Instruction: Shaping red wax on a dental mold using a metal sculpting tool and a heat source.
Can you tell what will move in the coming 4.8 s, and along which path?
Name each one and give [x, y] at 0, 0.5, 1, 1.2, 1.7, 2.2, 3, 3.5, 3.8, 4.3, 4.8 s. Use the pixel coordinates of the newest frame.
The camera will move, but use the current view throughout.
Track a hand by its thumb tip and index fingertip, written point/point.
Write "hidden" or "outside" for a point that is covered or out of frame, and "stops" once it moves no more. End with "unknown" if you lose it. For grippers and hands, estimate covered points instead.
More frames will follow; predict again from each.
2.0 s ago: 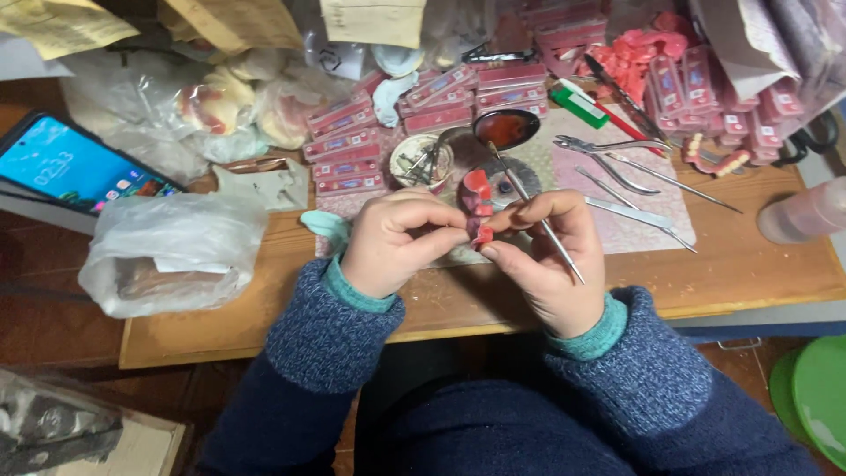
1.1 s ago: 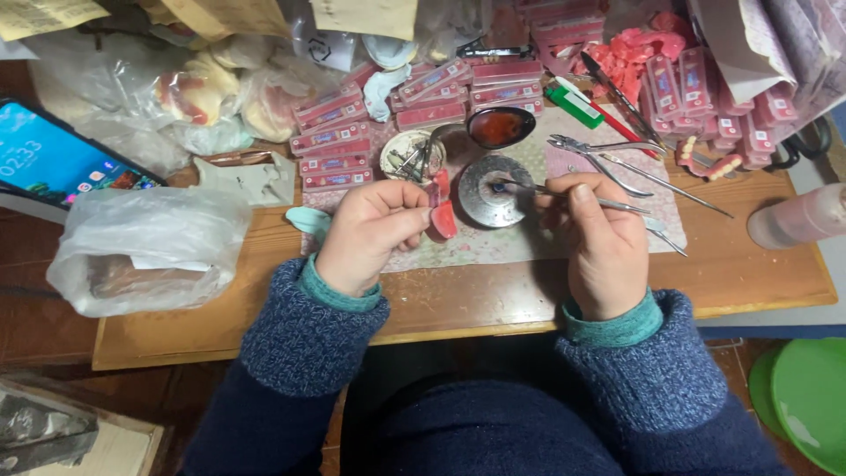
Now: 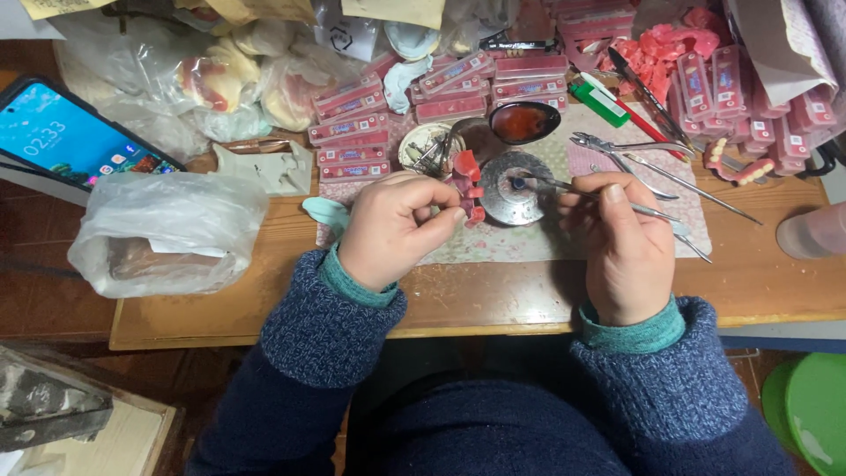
red wax dental mold: [468, 189] [469, 188] [471, 190] [471, 190] [472, 191] [471, 196] [471, 208] [473, 211] [474, 212] stops
metal sculpting tool: [598, 198] [600, 200] [599, 201] [600, 201] [599, 201] [598, 214] [562, 236] [563, 239] [566, 238] stops
left hand: [459, 215]/[450, 209] [460, 215]/[451, 210] [461, 217]/[452, 209] [460, 216]/[451, 211] [462, 218]/[453, 210] [458, 220]/[452, 214] [456, 227]/[454, 220] [459, 231]/[456, 224] stops
right hand: [616, 187]/[583, 185] [614, 189]/[584, 187] [616, 189]/[584, 187] [616, 190]/[585, 187] [615, 191]/[584, 188] [617, 203]/[582, 200] [587, 234]/[549, 227] [586, 237]/[552, 236] [588, 234]/[554, 227] [592, 233]/[556, 227] [598, 238]/[563, 239]

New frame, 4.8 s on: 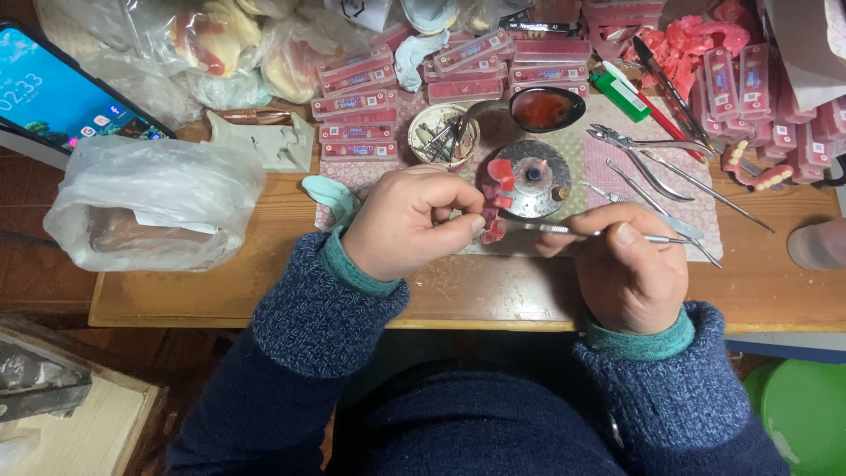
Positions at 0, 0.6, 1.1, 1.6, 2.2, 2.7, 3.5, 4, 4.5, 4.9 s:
red wax dental mold: [497, 202] [496, 203] [500, 210] [501, 213] [499, 210] [499, 209] [497, 209] [496, 193] [489, 178] [481, 180]
metal sculpting tool: [594, 233] [596, 239] [599, 235] [599, 233] [594, 242] [600, 236] [591, 234] [686, 144] [680, 133] [695, 149]
left hand: [477, 223]/[474, 213] [476, 224]/[472, 216] [479, 231]/[474, 222] [479, 234]/[476, 225] [478, 233]/[476, 224] [479, 232]/[476, 223] [477, 230]/[474, 222] [478, 216]/[473, 207] [476, 200]/[471, 198] [461, 193]/[470, 192]
right hand: [624, 232]/[585, 231] [617, 238]/[576, 238] [621, 233]/[584, 235] [627, 229]/[590, 232] [621, 238]/[586, 244] [630, 233]/[595, 237] [619, 232]/[585, 232] [705, 136]/[670, 123] [687, 135]/[659, 121] [701, 149]/[678, 137]

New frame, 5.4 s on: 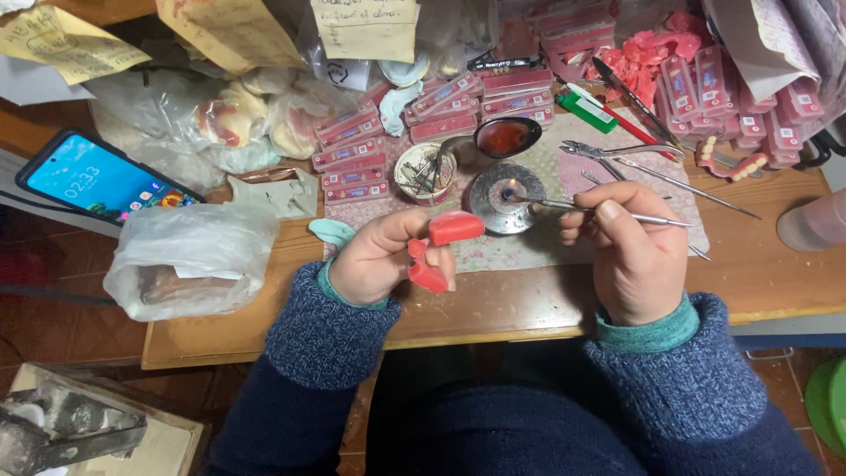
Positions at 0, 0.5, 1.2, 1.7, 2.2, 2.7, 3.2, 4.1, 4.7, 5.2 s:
red wax dental mold: [436, 247] [439, 236] [458, 251] [460, 256] [461, 257] [461, 257] [461, 257] [445, 261] [447, 254] [443, 252]
metal sculpting tool: [599, 210] [599, 215] [597, 228] [569, 267] [570, 263] [571, 263] [575, 266] [558, 217] [573, 170] [575, 168]
left hand: [424, 265]/[429, 259] [421, 251]/[428, 249] [437, 259]/[454, 255] [443, 264]/[448, 268] [443, 265]/[448, 267] [443, 264]/[450, 268] [441, 263]/[448, 267] [423, 259]/[440, 271] [424, 249]/[440, 262] [425, 245]/[437, 260]
right hand: [607, 204]/[588, 200] [608, 206]/[586, 204] [609, 221]/[588, 217] [578, 273]/[553, 259] [579, 266]/[557, 255] [583, 268]/[559, 257] [586, 273]/[562, 265] [571, 206]/[548, 206] [589, 158]/[565, 157] [594, 158]/[569, 163]

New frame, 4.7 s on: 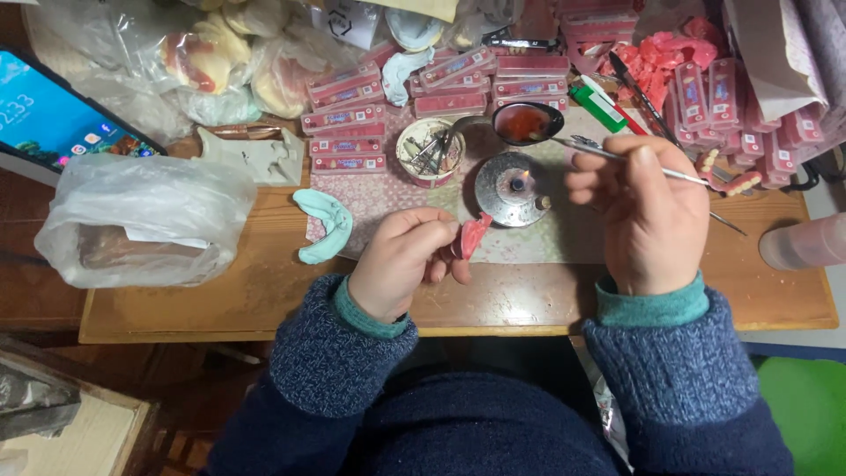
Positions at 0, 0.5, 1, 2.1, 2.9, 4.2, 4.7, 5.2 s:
metal sculpting tool: [625, 160] [628, 159] [564, 249] [574, 245] [561, 254] [562, 272] [566, 264] [644, 168]
left hand: [447, 227]/[464, 243] [450, 222]/[462, 241] [452, 226]/[465, 243] [447, 224]/[467, 239] [449, 225]/[467, 240] [449, 225]/[464, 242] [446, 225]/[464, 239] [452, 214]/[473, 226]
right hand: [647, 150]/[618, 145] [652, 150]/[621, 152] [592, 251]/[564, 252] [604, 249]/[576, 245] [586, 258]/[559, 256] [588, 279]/[561, 276] [594, 271]/[567, 266] [647, 170]/[629, 158]

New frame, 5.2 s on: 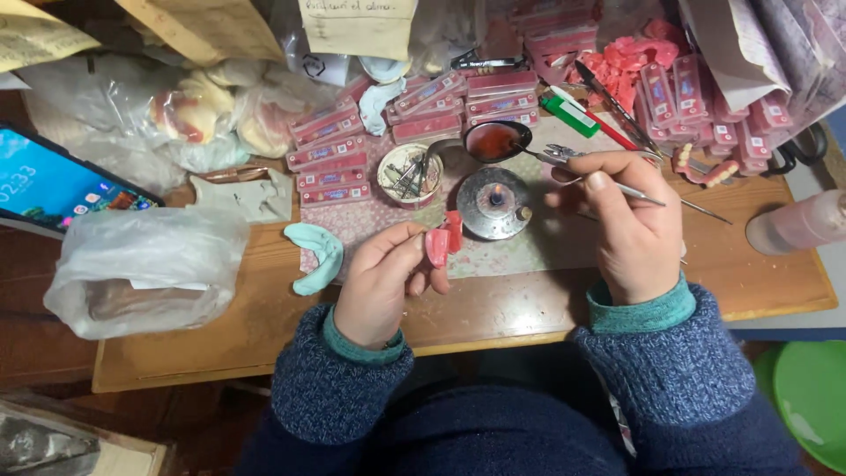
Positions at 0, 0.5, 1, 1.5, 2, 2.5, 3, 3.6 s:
red wax dental mold: [443, 239] [397, 234] [367, 282] [398, 285] stops
metal sculpting tool: [592, 176] [601, 188] [558, 242] stops
left hand: [421, 237]/[443, 247] [375, 236]/[393, 245] [354, 296]/[369, 295] [385, 295]/[386, 290] stops
right hand: [595, 177]/[578, 168] [609, 251]/[600, 201] [519, 274]/[516, 264] [465, 283]/[462, 273] [459, 278]/[456, 269] [460, 275]/[461, 272] [470, 275]/[465, 271] [545, 217]/[577, 207]

